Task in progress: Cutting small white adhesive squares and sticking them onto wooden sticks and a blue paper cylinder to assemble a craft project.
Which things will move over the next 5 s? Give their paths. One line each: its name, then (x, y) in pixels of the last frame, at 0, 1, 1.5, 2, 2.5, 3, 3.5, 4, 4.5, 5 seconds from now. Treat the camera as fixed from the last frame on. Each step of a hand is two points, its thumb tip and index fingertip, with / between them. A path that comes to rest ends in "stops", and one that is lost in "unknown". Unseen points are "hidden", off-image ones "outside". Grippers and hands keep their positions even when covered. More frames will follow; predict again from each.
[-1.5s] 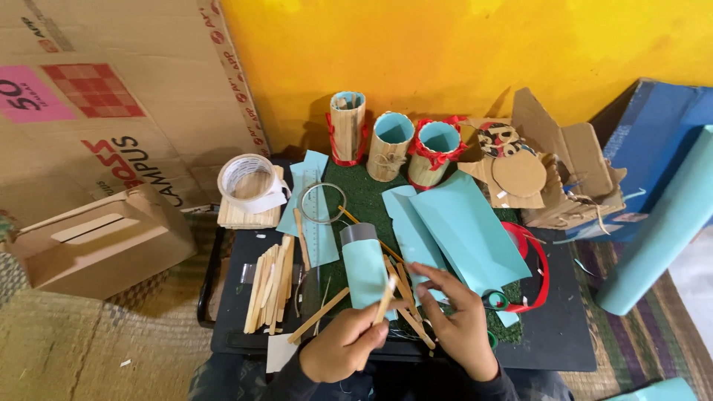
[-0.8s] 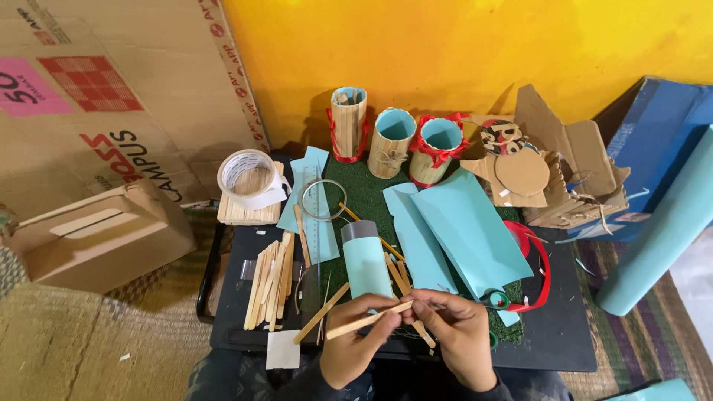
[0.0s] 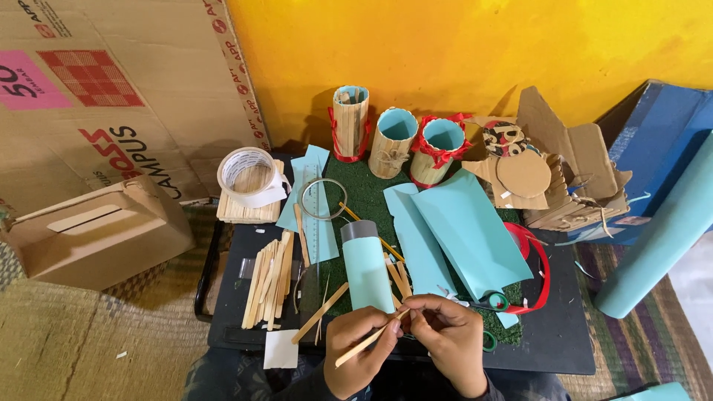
grey tube wrapped in blue paper: (367, 267) (367, 267) (367, 267) (367, 267) (367, 267) (375, 276) (382, 287) stops
wooden craft stick: (372, 338) (361, 304) (358, 292) (384, 326) (402, 290) (413, 308) (399, 305) stops
left hand: (399, 325)/(396, 331) (374, 301)/(375, 315) (372, 302)/(373, 307) (385, 319)/(379, 340) (339, 286)/(340, 277) (373, 303)/(368, 258) (386, 314)/(369, 256) (393, 317)/(370, 256) stops
right hand: (412, 316)/(406, 305) (411, 320)/(403, 294) (388, 332)/(387, 328) (390, 332)/(389, 329) (403, 296)/(399, 301) (414, 309)/(403, 301) (399, 313)/(398, 319) stops

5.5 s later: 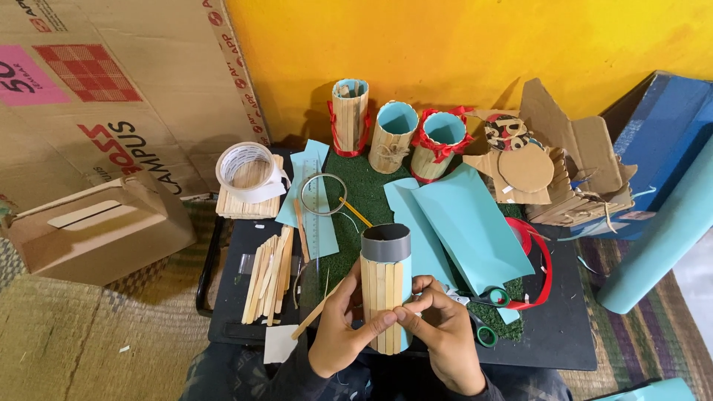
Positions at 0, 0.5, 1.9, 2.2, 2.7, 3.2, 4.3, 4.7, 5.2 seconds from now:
grey tube wrapped in blue paper: (387, 288) (403, 311) (411, 312) (410, 312) (405, 312) (405, 311) (353, 281) (344, 284) (363, 259)
wooden craft stick: (398, 305) (408, 329) (417, 330) (414, 329) (409, 327) (412, 325) (353, 294) (341, 297) (359, 265)
left hand: (392, 316)/(375, 256) (396, 339)/(395, 272) (417, 341)/(401, 281) (415, 340)/(403, 289) (410, 336)/(400, 290) (412, 334)/(401, 283) (355, 303)/(333, 255) (344, 287)/(337, 265) (348, 266)/(344, 248)
right hand: (397, 315)/(406, 321) (429, 294)/(430, 261) (431, 297)/(440, 263) (427, 299)/(438, 262) (417, 303)/(412, 280) (419, 297)/(411, 276) (364, 340)/(374, 283) (349, 331)/(363, 293) (385, 297)/(382, 275)

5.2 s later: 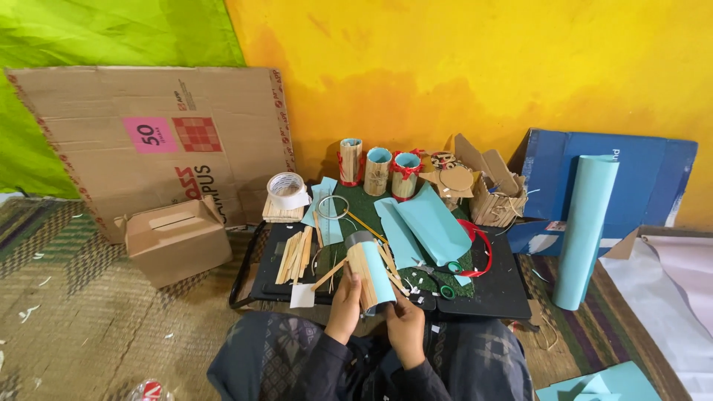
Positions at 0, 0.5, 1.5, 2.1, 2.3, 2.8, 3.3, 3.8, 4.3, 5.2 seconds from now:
grey tube wrapped in blue paper: (370, 271) (371, 188) (391, 308) (386, 310) (388, 311) (395, 310) (389, 308) (381, 310) (379, 310) (386, 311)
wooden craft stick: (367, 276) (372, 287) (388, 315) (379, 316) (382, 317) (392, 316) (381, 312) (371, 309) (369, 309) (378, 310)
left hand: (356, 276)/(352, 260) (357, 217)/(357, 180) (382, 346)/(389, 321) (381, 353)/(371, 316) (375, 355)/(381, 319) (396, 361)/(390, 328) (378, 348)/(380, 338) (366, 346)/(372, 328) (364, 345)/(371, 329) (373, 346)/(376, 333)
right hand: (390, 308)/(388, 286) (379, 225)/(383, 203) (390, 278)/(391, 272) (405, 270)/(384, 273) (386, 296)/(389, 269) (394, 291)/(399, 267) (384, 290)/(396, 267) (437, 324)/(423, 321) (403, 349)/(397, 334) (406, 331)/(404, 321)

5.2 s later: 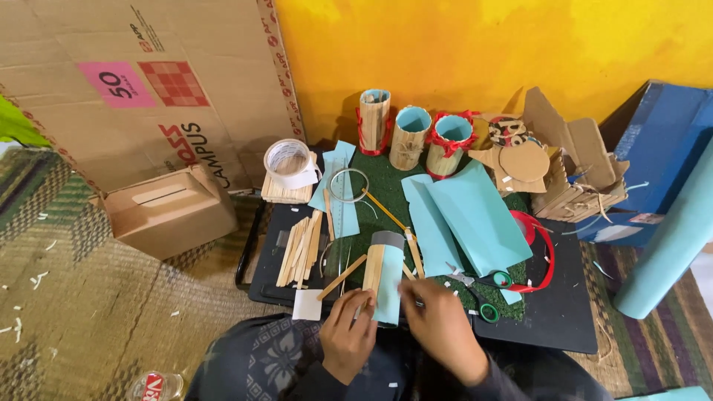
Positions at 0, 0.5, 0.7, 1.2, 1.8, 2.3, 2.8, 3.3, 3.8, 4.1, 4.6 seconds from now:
grey tube wrapped in blue paper: (383, 276) (383, 278) (383, 274) (387, 274) (389, 272) (374, 262) stops
wooden craft stick: (416, 287) (416, 287) (416, 287) (417, 280) (421, 272) (398, 276) (385, 270) (387, 272) (393, 284) stops
left hand: (371, 313)/(374, 299) (369, 303)/(371, 294) (366, 300)/(368, 302) (370, 308)/(373, 288) (381, 315)/(380, 290) (392, 275)/(392, 265) (378, 272)/(378, 264) (390, 288)/(390, 279) (400, 299)/(398, 293) stops
right hand: (403, 298)/(402, 290) (397, 276)/(370, 254) (434, 272)/(412, 239) (424, 294)/(426, 286) (426, 288)/(426, 283) (412, 298)/(409, 283) (413, 300)/(407, 288) (411, 305)/(407, 294) (413, 308)/(413, 303) stops

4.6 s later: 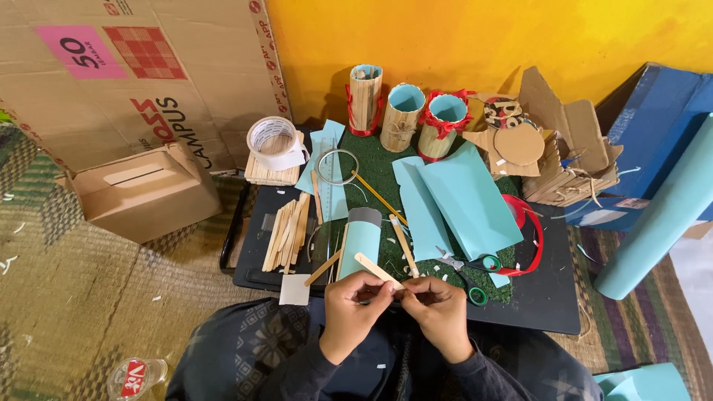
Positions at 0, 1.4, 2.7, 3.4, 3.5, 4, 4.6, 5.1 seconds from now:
grey tube wrapped in blue paper: (360, 244) (360, 244) (360, 244) (371, 256) (371, 259) (366, 280) (368, 284) (373, 287)
wooden craft stick: (381, 273) (364, 302) (348, 271) (394, 262) (399, 270) (374, 299) (376, 300) (379, 303)
left hand: (392, 289)/(384, 287) (387, 306)/(384, 300) (344, 264)/(345, 254) (374, 268)/(355, 233) (374, 270)/(353, 230) (363, 290)/(352, 233) (369, 297)/(351, 235) (372, 299)/(355, 238)
right hand: (406, 297)/(406, 293) (407, 307)/(406, 310) (368, 262)/(360, 260) (406, 257)/(398, 252) (412, 264)/(404, 263) (382, 299)/(380, 293) (382, 302)/(385, 296) (384, 303)/(388, 302)

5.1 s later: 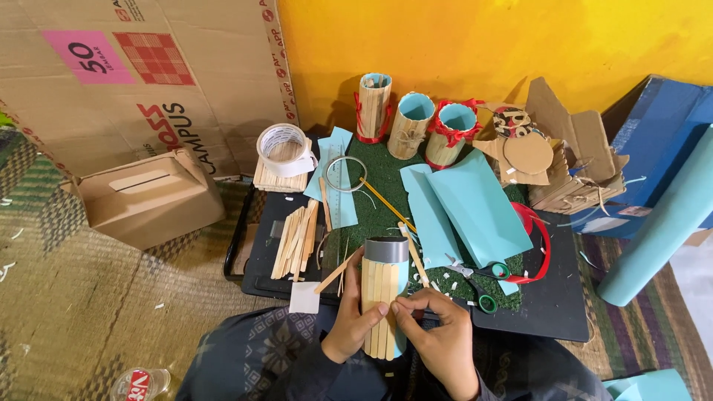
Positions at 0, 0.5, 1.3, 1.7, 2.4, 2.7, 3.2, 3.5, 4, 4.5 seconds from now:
grey tube wrapped in blue paper: (385, 296) (389, 299) (397, 299) (336, 266) (340, 268) (343, 273) (354, 259) (338, 260) (351, 257) (345, 263)
wooden craft stick: (392, 312) (390, 312) (404, 310) (341, 276) (345, 279) (351, 283) (358, 270) (326, 278) (336, 273) hidden
left hand: (385, 308)/(366, 247) (380, 308)/(373, 256) (394, 305)/(383, 256) (333, 274)/(311, 233) (352, 279)/(310, 233) (354, 283)/(309, 238) (337, 268)/(331, 230) (321, 255)/(344, 243) (309, 255)/(355, 232) (297, 255)/(342, 229)
right hand: (397, 312)/(400, 310) (418, 286)/(426, 261) (411, 268)/(415, 243) (362, 316)/(364, 273) (361, 319)/(367, 277) (361, 319)/(366, 281) (369, 305)/(381, 268) (348, 321)/(363, 274) (382, 309)/(376, 277) (383, 310)/(367, 281)

